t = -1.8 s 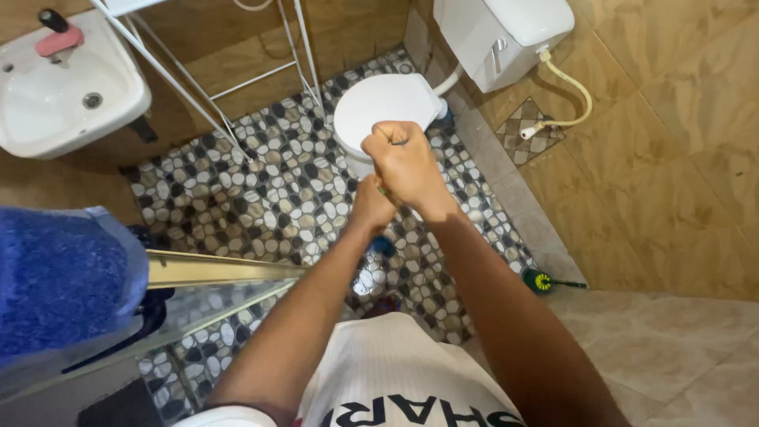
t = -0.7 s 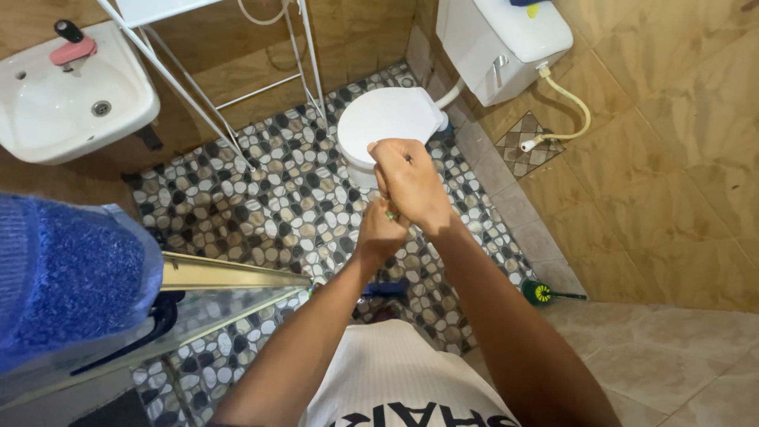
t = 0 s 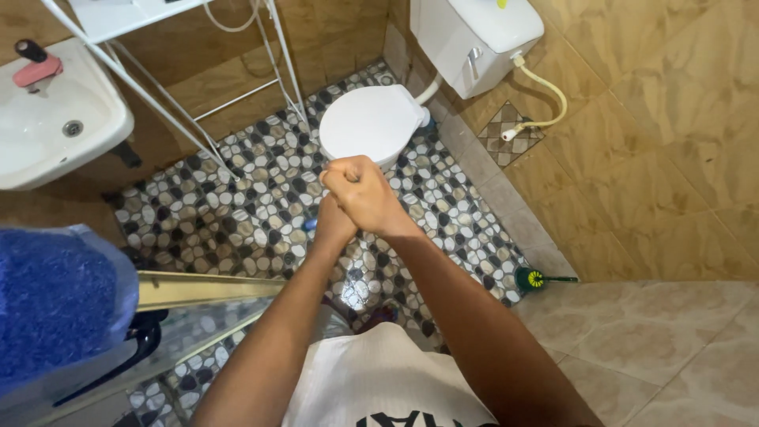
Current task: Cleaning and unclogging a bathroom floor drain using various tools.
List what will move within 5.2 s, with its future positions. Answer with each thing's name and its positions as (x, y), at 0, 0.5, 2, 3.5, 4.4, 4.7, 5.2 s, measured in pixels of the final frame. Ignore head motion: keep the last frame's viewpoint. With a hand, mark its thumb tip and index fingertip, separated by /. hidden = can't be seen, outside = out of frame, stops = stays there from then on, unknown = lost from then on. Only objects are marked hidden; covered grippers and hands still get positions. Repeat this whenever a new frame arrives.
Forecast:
long-handled blue floor scrub brush: (312, 224) (339, 190) (381, 206) (449, 287) (438, 234) (455, 288) (404, 199)
left hand: (366, 193)/(359, 188) (374, 209)/(358, 184) (429, 198)/(423, 196) (482, 239)/(477, 237) (500, 235)/(494, 224) (497, 238)/(496, 224) (461, 202)/(455, 185)
right hand: (326, 175)/(341, 198) (297, 187)/(315, 210) (405, 169)/(412, 195) (468, 189)/(485, 219) (491, 200)/(514, 222) (477, 189)/(498, 219) (438, 177)/(458, 195)

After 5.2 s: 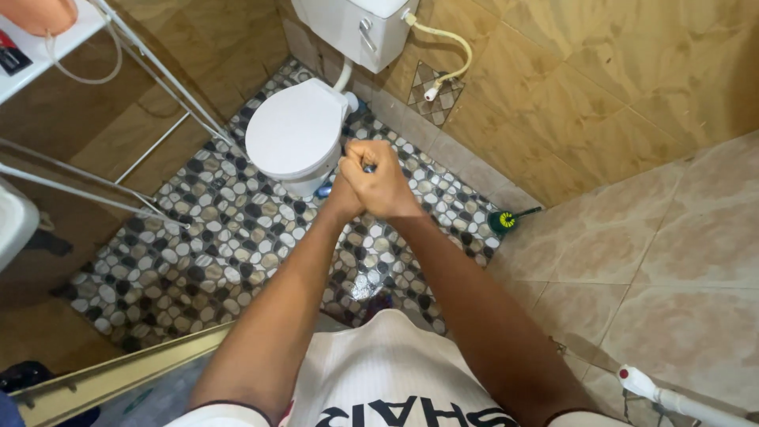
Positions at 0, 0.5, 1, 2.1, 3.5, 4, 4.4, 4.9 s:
long-handled blue floor scrub brush: (325, 190) (365, 266) (397, 158) (356, 126) (401, 113) (410, 194) (459, 270) (480, 199)
left hand: (386, 177)/(378, 161) (387, 196)/(381, 206) (410, 173)/(406, 155) (434, 146)/(427, 149) (446, 153)/(451, 150) (481, 217)/(477, 219) (498, 247)/(492, 248) (509, 245)/(512, 240)
right hand: (343, 160)/(368, 173) (341, 147)/(359, 170) (373, 153)/(395, 167) (429, 75)/(433, 105) (445, 98)/(443, 124) (512, 164)/(506, 189) (538, 192)/(528, 224) (516, 209)/(512, 231)

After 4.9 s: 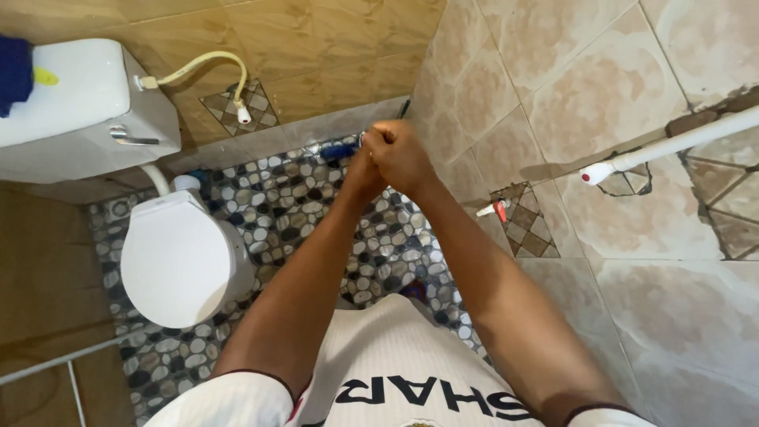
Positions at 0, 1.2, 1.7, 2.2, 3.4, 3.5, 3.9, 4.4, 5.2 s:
long-handled blue floor scrub brush: (342, 151) (417, 208) (413, 233) (388, 177) (438, 246) (430, 264) (448, 224) (458, 229) (406, 187)
left hand: (402, 155)/(401, 149) (442, 169)/(439, 170) (456, 164)/(444, 170) (444, 157)/(444, 152) (489, 194)/(480, 196) (485, 203)/(478, 208) (498, 180)/(493, 184) (493, 191)/(494, 190) (460, 180)/(452, 171)
right hand: (366, 133)/(382, 151) (429, 116)/(434, 139) (440, 102)/(454, 135) (428, 125)/(441, 147) (482, 125)/(482, 146) (487, 127)/(481, 144) (496, 110)/(502, 147) (482, 131)/(492, 161) (440, 170)/(464, 187)

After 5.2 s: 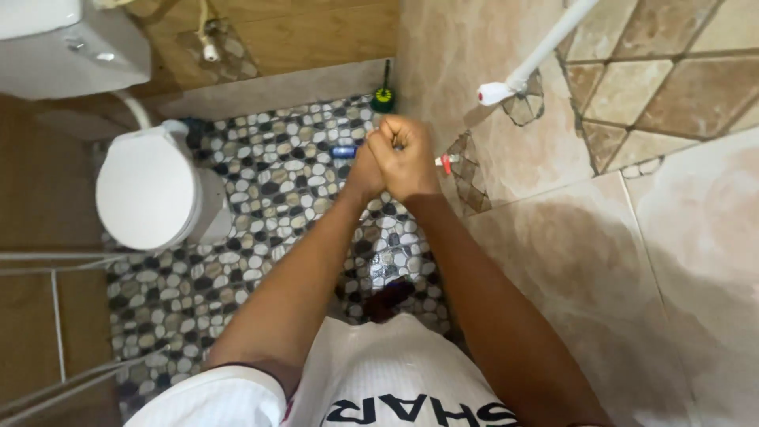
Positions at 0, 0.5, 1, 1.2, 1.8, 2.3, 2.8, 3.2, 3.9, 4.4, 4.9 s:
long-handled blue floor scrub brush: (345, 152) (364, 258) (294, 159) (275, 229) (315, 273) (276, 268) (278, 224) (309, 301) (274, 231) (333, 283) (285, 241)
left hand: (408, 152)/(403, 143) (384, 193)/(387, 187) (335, 176)/(330, 160) (330, 188)/(330, 182) (342, 219)/(342, 212) (297, 214)/(294, 206) (311, 219)/(313, 219) (336, 231)/(335, 231) (333, 188)/(333, 188) (363, 209)/(366, 218) (357, 185)/(355, 183)
right hand: (369, 133)/(393, 153) (320, 147)/(345, 170) (259, 170)/(290, 183) (270, 179)/(296, 189) (246, 182)/(266, 198) (181, 203)/(221, 212) (230, 213)/(256, 219) (215, 209)/(240, 221) (254, 190)/(282, 199) (268, 189)/(289, 203) (283, 172)/(315, 186)

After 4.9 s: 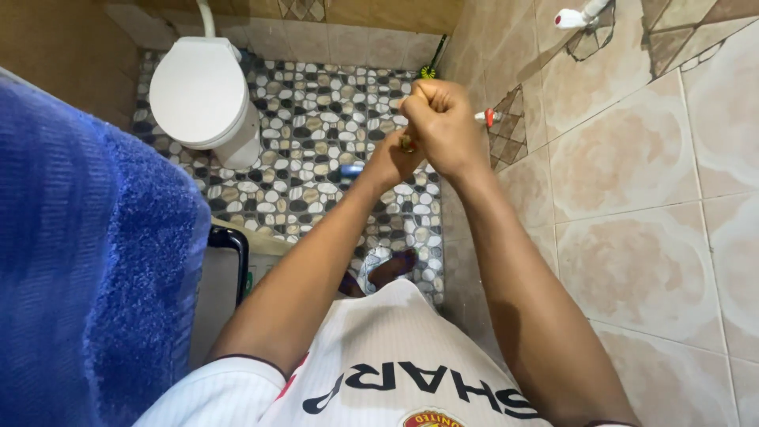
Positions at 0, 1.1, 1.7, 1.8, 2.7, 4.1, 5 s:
long-handled blue floor scrub brush: (352, 170) (426, 211) (391, 150) (394, 146) (483, 68) (273, 20) (309, 69)
left hand: (429, 145)/(423, 144) (460, 155)/(453, 153) (445, 133)/(444, 122) (456, 138)/(454, 134) (472, 108)/(473, 97) (351, 22)/(356, 24) outside
right hand: (404, 99)/(430, 124) (455, 71)/(479, 106) (432, 99)/(442, 117) (437, 114)/(445, 137) (466, 48)/(478, 83) outside outside

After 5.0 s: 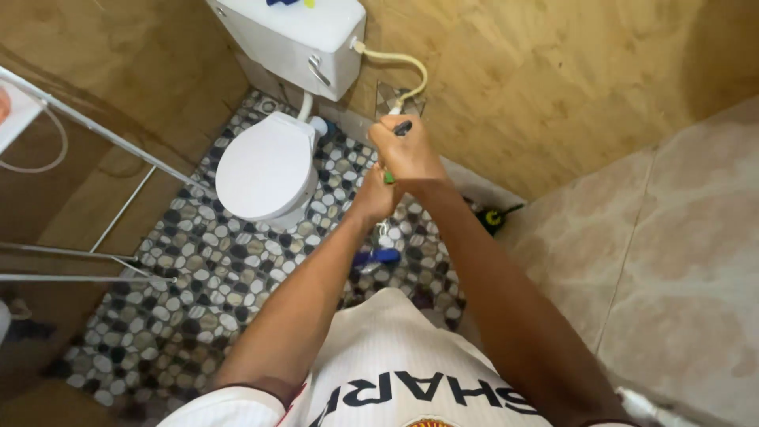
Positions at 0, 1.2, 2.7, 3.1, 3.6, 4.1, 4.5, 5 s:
long-handled blue floor scrub brush: (377, 254) (367, 211) (346, 144) (391, 186) (343, 172) (337, 181) (400, 209) (362, 167)
left hand: (408, 178)/(407, 164) (397, 146)/(391, 145) (405, 150)/(403, 143) (407, 159)/(406, 152) (407, 157)/(402, 155) (400, 178)/(397, 167) (420, 173)/(420, 167) (420, 183)/(409, 177)
right hand: (375, 131)/(387, 151) (350, 77)/(365, 120) (379, 113)/(376, 125) (370, 113)/(381, 135) (371, 122)/(365, 133) (372, 139)/(373, 153) (387, 121)/(383, 134) (398, 151)/(400, 146)

